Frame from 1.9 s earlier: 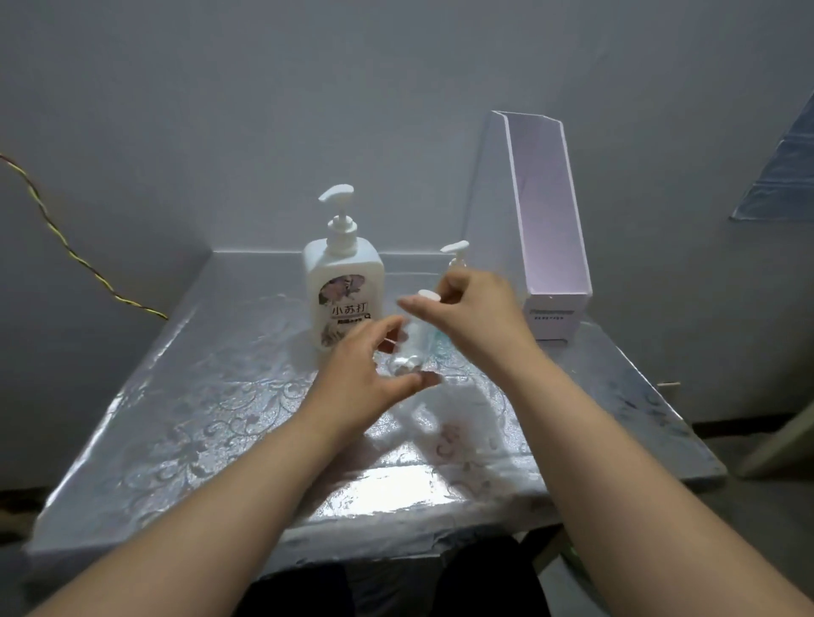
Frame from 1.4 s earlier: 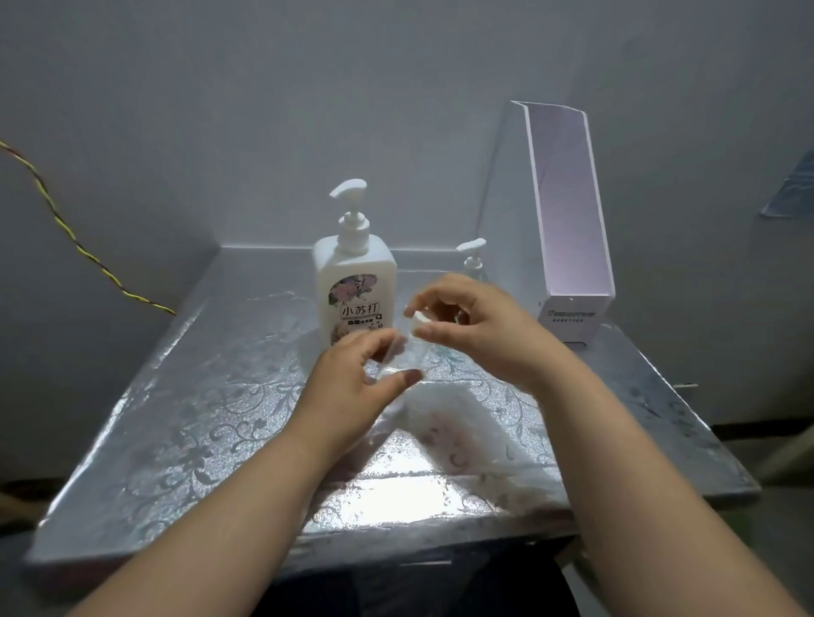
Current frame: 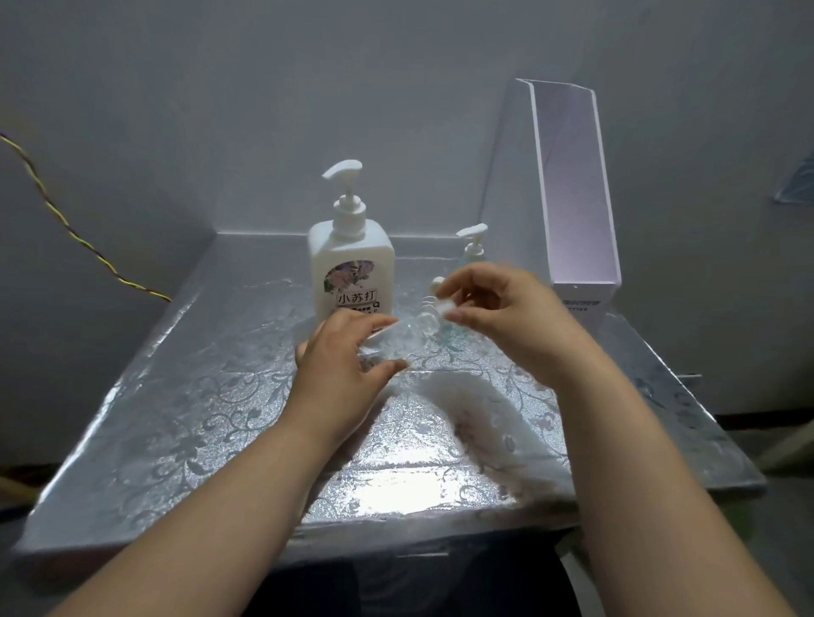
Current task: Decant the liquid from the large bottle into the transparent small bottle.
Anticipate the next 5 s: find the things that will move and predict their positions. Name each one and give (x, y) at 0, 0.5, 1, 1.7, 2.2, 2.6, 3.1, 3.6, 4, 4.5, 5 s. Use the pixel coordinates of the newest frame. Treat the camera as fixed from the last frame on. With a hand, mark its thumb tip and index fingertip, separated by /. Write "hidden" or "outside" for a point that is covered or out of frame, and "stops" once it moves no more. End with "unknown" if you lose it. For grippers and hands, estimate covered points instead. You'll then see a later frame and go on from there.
small transparent bottle: (401, 337) (391, 320) (306, 234) (304, 231) (304, 235) (299, 233) (301, 241) (301, 229) (306, 237) (307, 226) (297, 233)
small white screw cap: (446, 308) (448, 331) (448, 349) stops
left hand: (410, 359)/(396, 313) (408, 344)/(387, 302) (322, 249)/(292, 215) (319, 247)/(289, 202) (322, 262)/(278, 210) (315, 257)/(286, 221) (311, 262)/(283, 223) (311, 254)/(276, 210) (312, 264)/(285, 231) (315, 256)/(279, 219) (304, 257)/(276, 221)
right hand: (443, 316)/(435, 302) (448, 339)/(438, 317) (376, 151)/(366, 142) (306, 164)/(286, 172) (335, 178)/(296, 189) (334, 175)/(307, 188) (334, 190)/(305, 196) (326, 177)/(298, 188) (333, 194)/(307, 202) (304, 157)/(319, 175) (325, 191)/(334, 192)

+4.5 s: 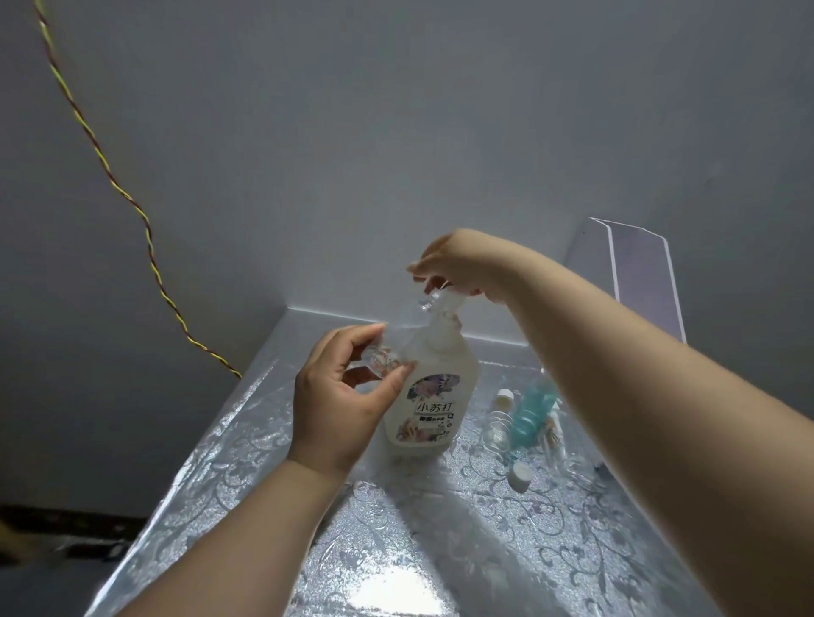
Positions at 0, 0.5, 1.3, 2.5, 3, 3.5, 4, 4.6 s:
left hand: (410, 366)/(385, 327) (406, 369)/(382, 329) (401, 364)/(378, 323) (402, 361)/(375, 313) stops
right hand: (409, 270)/(414, 284) (418, 299)/(421, 298) (426, 293)/(421, 292) (431, 282)/(426, 284) (429, 296)/(425, 296) (427, 270)/(423, 272) (441, 294)/(434, 295) (433, 285)/(428, 285)

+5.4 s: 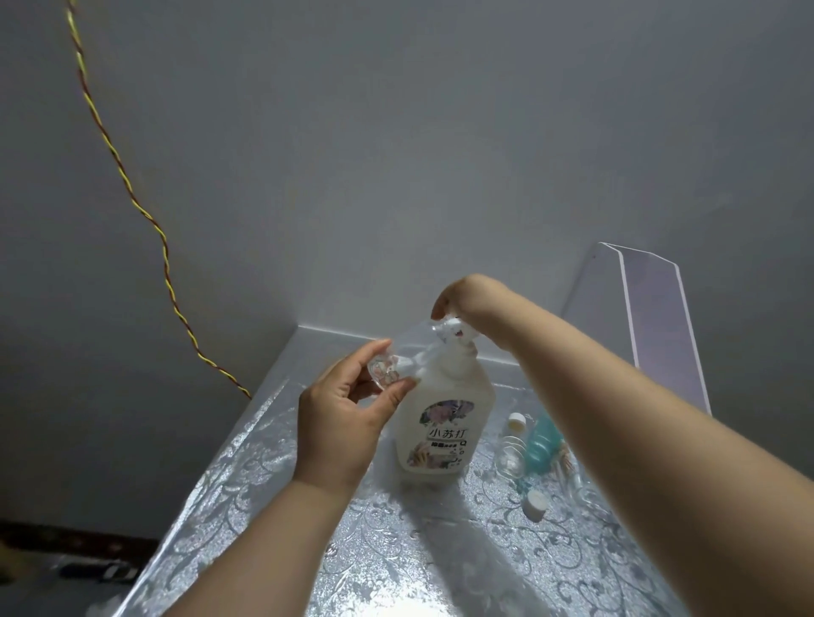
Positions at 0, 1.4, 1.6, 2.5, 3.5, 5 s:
left hand: (415, 383)/(389, 335) (414, 381)/(390, 337) (415, 382)/(394, 339) (414, 384)/(391, 340) (410, 385)/(387, 340) (411, 374)/(382, 350)
right hand: (445, 312)/(435, 312) (454, 283)/(446, 286) (450, 303)/(444, 303) (447, 314)/(443, 308) (456, 312)/(446, 317) (444, 314)/(439, 303)

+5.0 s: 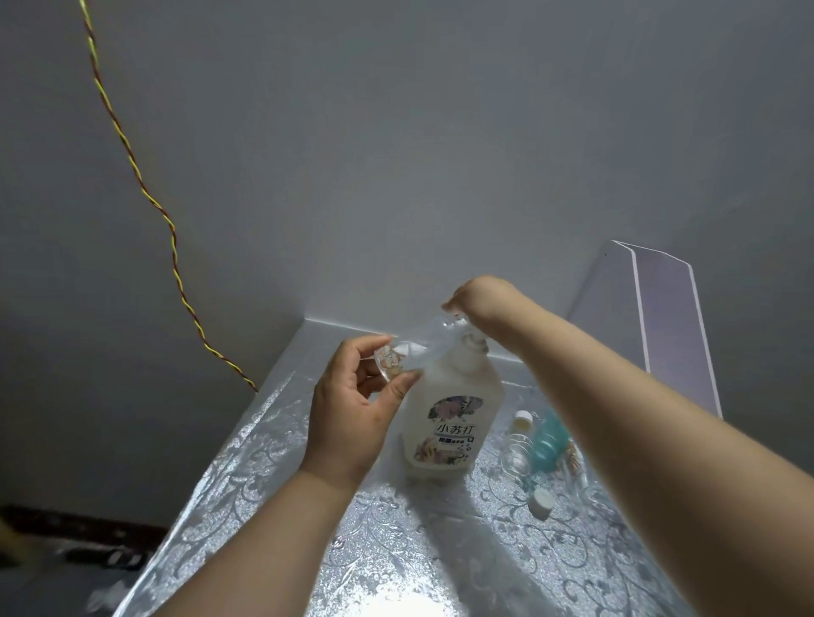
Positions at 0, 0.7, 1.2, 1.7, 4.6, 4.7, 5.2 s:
left hand: (421, 369)/(392, 344) (419, 372)/(393, 340) (421, 371)/(394, 337) (420, 371)/(393, 340) (417, 366)/(398, 336) (416, 369)/(399, 336) (420, 366)/(392, 327)
right hand: (454, 310)/(449, 298) (456, 292)/(453, 300) (461, 287)/(460, 295) (460, 298)/(455, 307) (448, 277)/(454, 290) (447, 284)/(453, 299) (458, 258)/(466, 286)

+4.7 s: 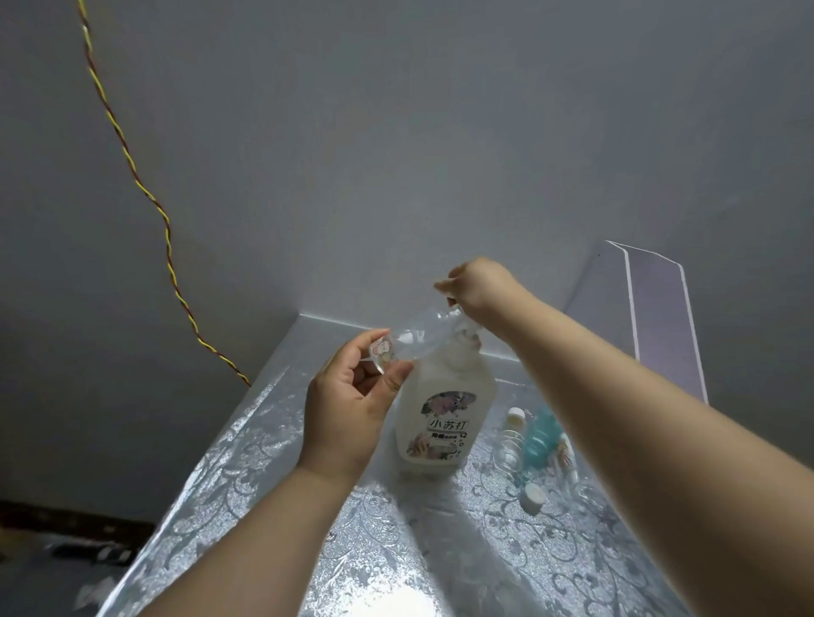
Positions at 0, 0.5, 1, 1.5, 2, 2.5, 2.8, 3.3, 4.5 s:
right hand: (441, 281)/(447, 296) (452, 255)/(460, 283) (445, 290)/(443, 299) (440, 273)/(458, 294) (447, 269)/(456, 293) (435, 287)/(443, 302) (441, 267)/(453, 290) (433, 293)/(441, 303) (445, 262)/(451, 283)

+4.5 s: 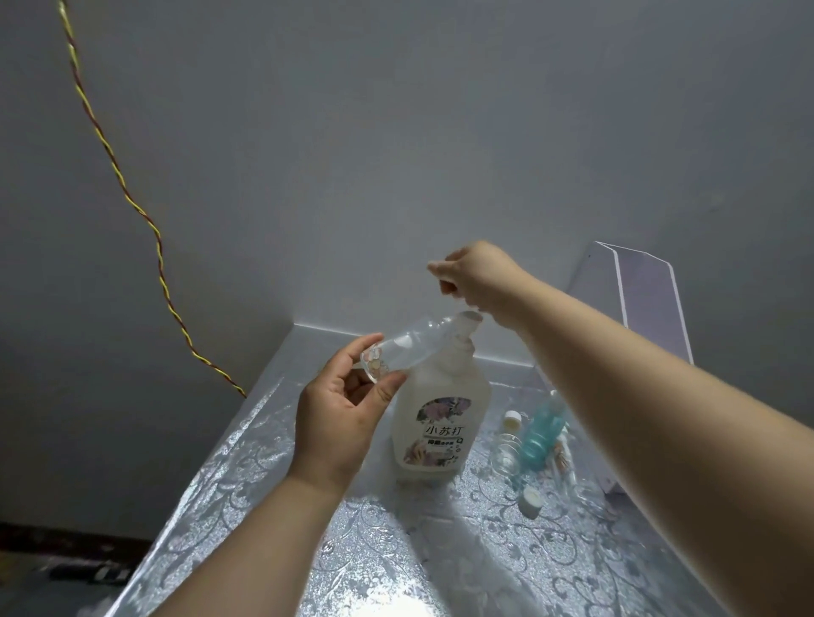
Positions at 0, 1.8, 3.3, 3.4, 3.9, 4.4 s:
right hand: (436, 268)/(443, 289) (439, 283)/(446, 302) (448, 264)/(456, 286) (448, 251)/(459, 274) (449, 297)/(451, 306) (445, 265)/(456, 287)

